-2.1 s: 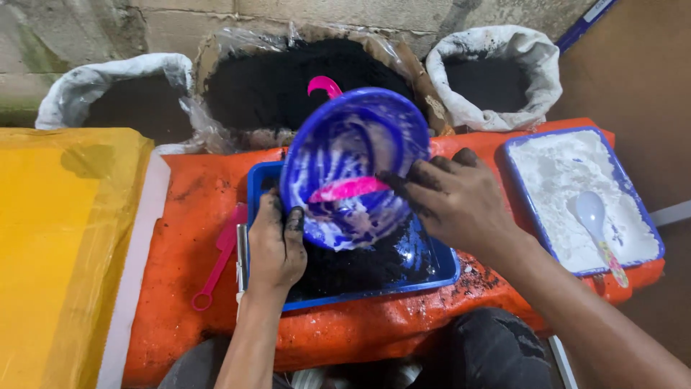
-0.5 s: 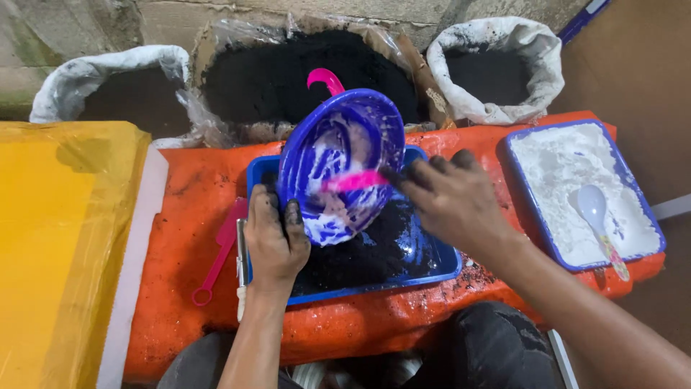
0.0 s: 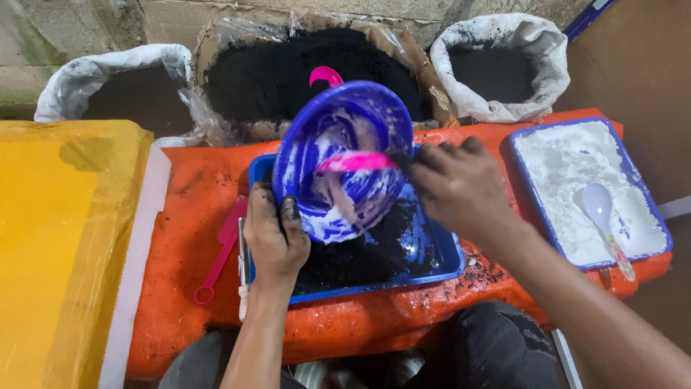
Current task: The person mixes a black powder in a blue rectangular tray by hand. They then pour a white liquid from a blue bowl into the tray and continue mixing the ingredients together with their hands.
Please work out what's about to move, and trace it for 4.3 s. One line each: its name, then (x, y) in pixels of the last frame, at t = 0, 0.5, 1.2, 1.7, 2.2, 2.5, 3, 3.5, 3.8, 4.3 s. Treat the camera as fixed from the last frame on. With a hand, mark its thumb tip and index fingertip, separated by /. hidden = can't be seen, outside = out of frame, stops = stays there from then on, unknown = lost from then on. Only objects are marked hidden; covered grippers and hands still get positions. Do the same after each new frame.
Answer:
round blue bowl: (342, 161) (339, 159) (353, 172) (352, 169) (297, 149) (285, 121) (267, 116) (262, 111) (262, 110) (258, 115)
pink spoon coated in white paste: (367, 161) (360, 185) (364, 211) (355, 224) (424, 173) (458, 137) (471, 112) (484, 93) (500, 83) (496, 84)
left hand: (286, 203)/(280, 194) (285, 202)/(276, 192) (304, 214)/(297, 214) (292, 209)/(290, 218) (267, 183)/(256, 191) (244, 175)/(239, 183) (229, 174)/(224, 182) (222, 168)/(222, 181) (222, 171)/(222, 179) (203, 179)/(201, 186)
right hand: (417, 177)/(410, 176) (410, 191)/(397, 185) (408, 255)/(397, 229) (390, 253)/(384, 240) (472, 221)/(455, 184) (515, 176)/(502, 151) (536, 136)/(526, 106) (557, 114)/(535, 82) (593, 113)/(554, 77) (531, 130)/(535, 84)

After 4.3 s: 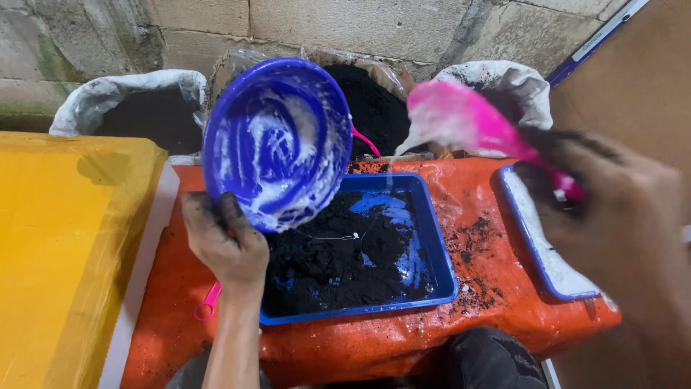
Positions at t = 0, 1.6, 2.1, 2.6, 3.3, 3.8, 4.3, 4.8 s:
round blue bowl: (278, 145) (252, 145) (256, 145) (283, 150) (267, 147) (266, 147) (281, 151) (336, 182)
pink spoon coated in white paste: (488, 130) hidden hidden (533, 87) (522, 106) (548, 74) (585, 28) (366, 208)
left hand: (225, 200)/(220, 206) (192, 199)/(194, 206) (194, 200)/(200, 208) (224, 200)/(229, 210) (216, 199)/(217, 206) (217, 198)/(218, 200) (223, 194)/(229, 199) (273, 192)/(277, 196)

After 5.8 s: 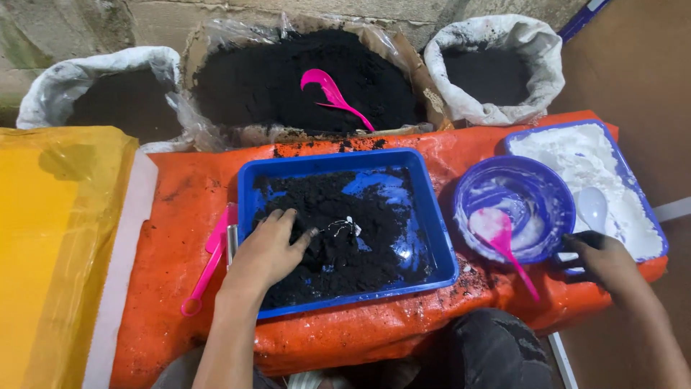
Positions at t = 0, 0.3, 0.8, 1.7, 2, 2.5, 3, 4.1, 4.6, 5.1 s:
left hand: (311, 233)/(294, 211) (311, 231)/(298, 209) (304, 237)/(295, 211) (306, 236)/(297, 211) (310, 230)/(309, 221) (315, 241)/(308, 219) (325, 246)/(315, 217) (341, 249)/(342, 243) (339, 247)/(346, 235) (332, 238)/(335, 225)
right hand: (564, 237)/(569, 245) (445, 243)/(437, 206) (390, 268)/(381, 243) (379, 233)/(374, 221) (356, 245)/(348, 231) (369, 257)/(362, 226) (374, 232)/(370, 217) (394, 273)/(360, 259) (383, 251)/(379, 236) (365, 236)/(359, 226)

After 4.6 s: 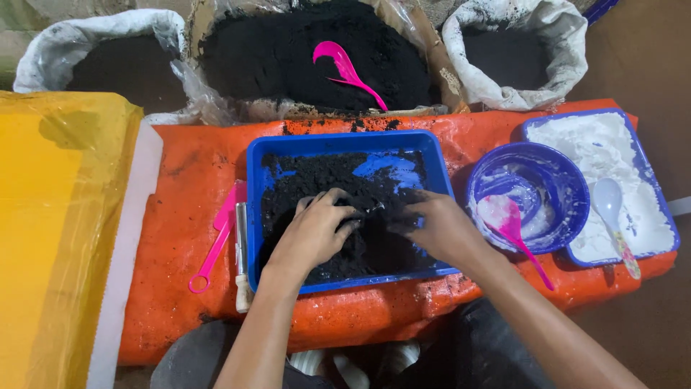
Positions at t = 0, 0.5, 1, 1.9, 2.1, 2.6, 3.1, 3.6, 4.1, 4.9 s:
damp black powder mixture: (351, 218) (351, 221) (339, 218) (338, 219) (339, 220) (336, 219) (328, 232) (338, 218) stops
left hand: (353, 228)/(359, 215) (345, 218)/(348, 205) (309, 197)/(310, 184) (302, 204)/(301, 184) (306, 207)/(306, 186) (304, 206)/(302, 187) (289, 178)/(289, 172) (280, 167)/(283, 166) (284, 168)/(282, 166) (334, 193)/(327, 180)
right hand: (397, 234)/(394, 218) (379, 218)/(372, 207) (379, 220)/(382, 212) (394, 210)/(381, 183) (387, 216)/(381, 198) (380, 220)/(376, 203) (305, 205)/(309, 163) (295, 277)/(279, 245) (324, 258)/(308, 234) (345, 234)/(344, 209)

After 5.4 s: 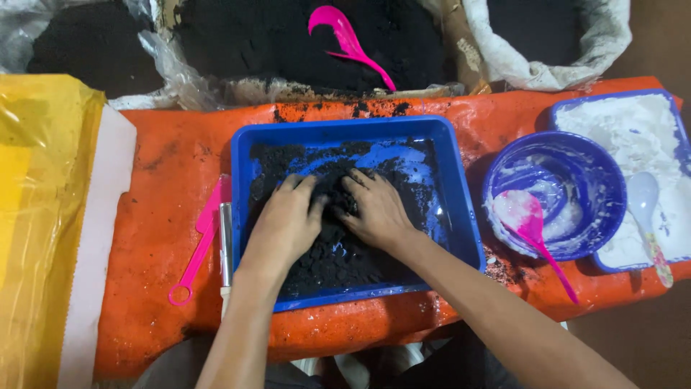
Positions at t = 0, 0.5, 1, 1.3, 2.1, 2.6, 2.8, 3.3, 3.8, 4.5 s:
damp black powder mixture: (337, 225) (343, 230) (341, 229) (342, 229) (343, 234) (343, 239) (340, 240) (343, 231) (351, 222) (354, 223)
left hand: (323, 202)/(318, 182) (318, 219)/(315, 187) (317, 218)/(314, 187) (317, 219)/(312, 187) (360, 218)/(368, 200) (356, 226)/(363, 210) (349, 224)/(354, 210) (329, 213)/(337, 199) (342, 232)/(342, 201) (339, 220)/(343, 201)
right hand: (342, 213)/(344, 182) (390, 209)/(387, 177) (371, 207)/(377, 174) (380, 205)/(371, 173) (374, 194)/(366, 174) (409, 168)/(371, 160) (409, 167)/(368, 164) (377, 230)/(382, 183) (379, 235)/(372, 212) (376, 220)/(373, 196)

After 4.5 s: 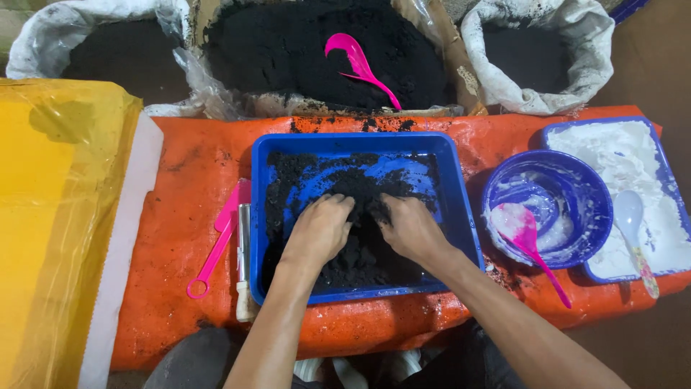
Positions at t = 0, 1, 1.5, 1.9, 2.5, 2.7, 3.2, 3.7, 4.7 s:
damp black powder mixture: (362, 227) (362, 231) (363, 216) (363, 219) (360, 217) (341, 234) (364, 223) (339, 235) (354, 221)
left hand: (348, 223)/(352, 206) (354, 223)/(354, 186) (321, 190)/(313, 170) (308, 181)/(301, 173) (304, 166)/(293, 155) (306, 166)/(291, 152) (347, 212)/(343, 189) (315, 176)/(307, 164) (330, 182)/(326, 171)
right hand: (383, 225)/(380, 202) (377, 217)/(383, 195) (311, 264)/(313, 230) (290, 264)/(296, 239) (284, 219)/(290, 203) (328, 222)/(322, 189) (387, 234)/(395, 186) (320, 217)/(330, 208) (333, 155)/(335, 143)

